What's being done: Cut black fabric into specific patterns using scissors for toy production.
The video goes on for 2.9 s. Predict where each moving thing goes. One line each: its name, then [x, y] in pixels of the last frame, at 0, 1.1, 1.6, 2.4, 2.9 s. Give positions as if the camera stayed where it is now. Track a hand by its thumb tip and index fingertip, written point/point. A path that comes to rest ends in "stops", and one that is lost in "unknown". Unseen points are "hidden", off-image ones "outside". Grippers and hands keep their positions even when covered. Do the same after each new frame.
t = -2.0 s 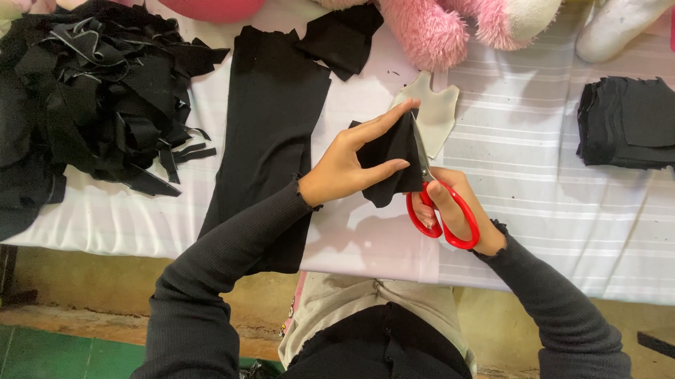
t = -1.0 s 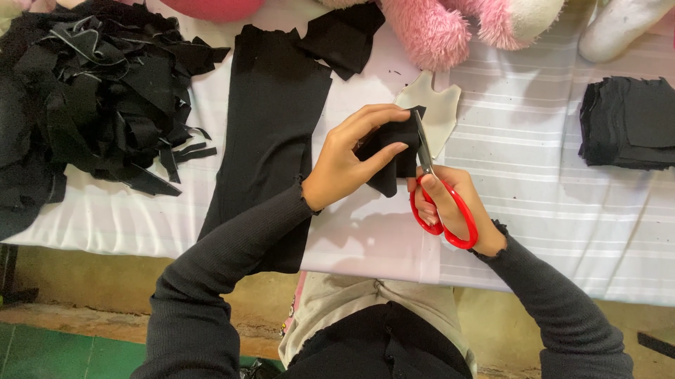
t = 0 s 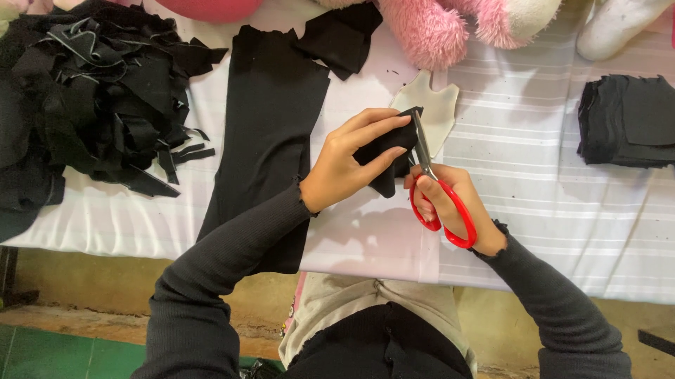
left hand: [401, 147]/[408, 116] [400, 147]/[407, 118] [399, 148]/[405, 125] [401, 148]/[399, 99] [391, 138]/[394, 111]
right hand: [418, 177]/[406, 191] [419, 180]/[406, 193] [417, 180]/[407, 191] [408, 177]/[411, 169] [425, 178]/[431, 149]

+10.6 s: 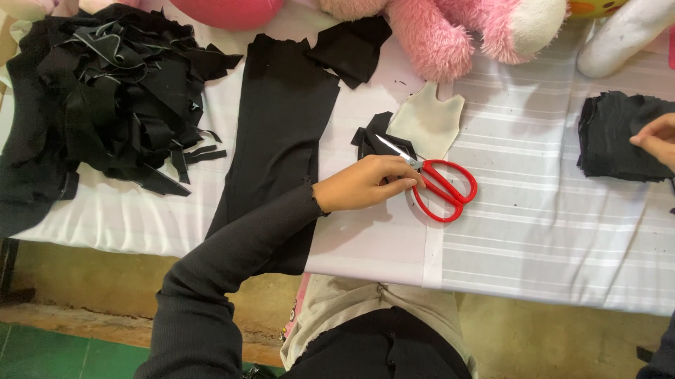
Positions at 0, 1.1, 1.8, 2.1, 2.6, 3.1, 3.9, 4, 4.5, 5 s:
red-handled scissors: [424, 173] [422, 170] [457, 136] [463, 130] [477, 134] [515, 118] [479, 137] [476, 135] [477, 134] [491, 122]
black fabric piece with pale edges: [380, 140] [391, 159] [400, 144] [407, 150] [416, 164] [416, 143] [411, 162] [412, 158] [422, 187] [413, 169]
left hand: [412, 182]/[423, 187] [385, 164]/[381, 146] [377, 110]/[373, 126] [398, 152]/[386, 151] [415, 166]/[415, 135] [387, 133]/[370, 145] [388, 148]/[409, 149] [404, 156]/[414, 135] [421, 197]/[426, 162] [410, 172]/[400, 172]
right hand: [629, 135]/[636, 141] [435, 199]/[441, 173] [431, 180]/[434, 157] [456, 131]/[432, 141] [436, 163]/[451, 158] [459, 133]/[479, 132] [442, 175]/[450, 166] [441, 176]/[445, 164] [454, 180]/[452, 168] [450, 155]/[451, 146]

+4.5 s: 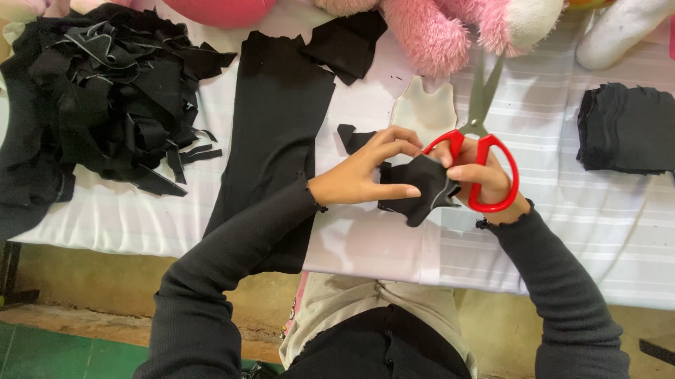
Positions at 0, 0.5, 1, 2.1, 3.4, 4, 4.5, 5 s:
red-handled scissors: [474, 131] [487, 118] [465, 129] [467, 136] [424, 179] [425, 171] stops
black fabric piece with pale edges: [419, 185] [410, 167] [404, 154] [388, 146] [365, 116] [381, 119] [382, 129] [382, 131]
left hand: [417, 195]/[423, 159] [406, 170]/[396, 170] [390, 152]/[411, 165] [391, 136]/[403, 130] [382, 117]/[380, 83] [392, 131]/[393, 94] [395, 133]/[398, 104] [392, 139]/[400, 102]
right hand: [451, 178]/[450, 165] [447, 152]/[448, 142] [425, 161]/[433, 148] [456, 140]/[444, 153] [428, 179]/[415, 212] [431, 171]/[413, 206] [426, 173]/[412, 208] [425, 171]/[415, 206]

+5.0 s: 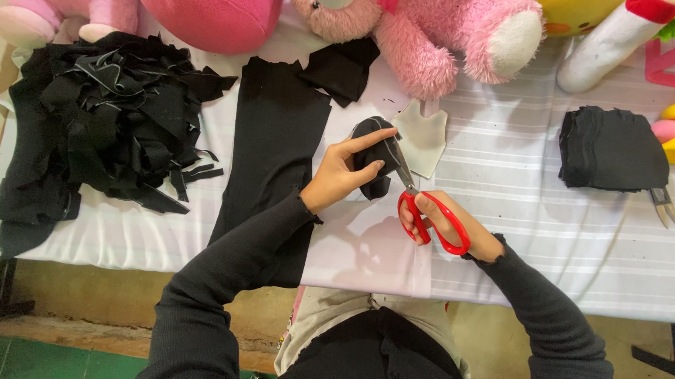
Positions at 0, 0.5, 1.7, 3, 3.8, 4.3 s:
left hand: [384, 163]/[391, 129] [386, 162]/[388, 126] [389, 161]/[387, 119] [378, 149]/[376, 114] [381, 151]/[377, 108] [381, 153]/[377, 108]
right hand: [415, 194]/[407, 225] [412, 199]/[412, 227] [420, 194]/[424, 228] [420, 189]/[431, 228] [418, 189]/[430, 229] [423, 194]/[423, 228]

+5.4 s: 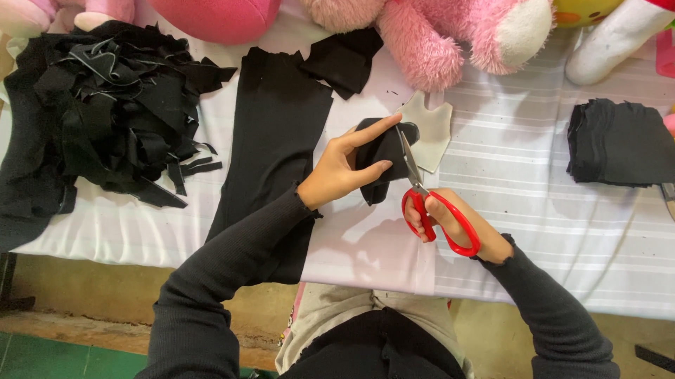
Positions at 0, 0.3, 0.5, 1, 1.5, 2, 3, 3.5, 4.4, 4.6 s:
left hand: [390, 163]/[395, 115] [388, 159]/[387, 106] [392, 165]/[394, 113] [394, 170]/[397, 115] [395, 169]/[394, 113] [391, 162]/[389, 107] [390, 157]/[387, 102] [397, 181]/[399, 114] [399, 186]/[400, 117] [400, 186]/[399, 117]
right hand: [425, 197]/[412, 225] [424, 193]/[414, 225] [423, 195]/[413, 227] [421, 190]/[419, 225] [423, 187]/[426, 226] [422, 186]/[429, 228] [417, 189]/[428, 227] [423, 197]/[413, 228] stops

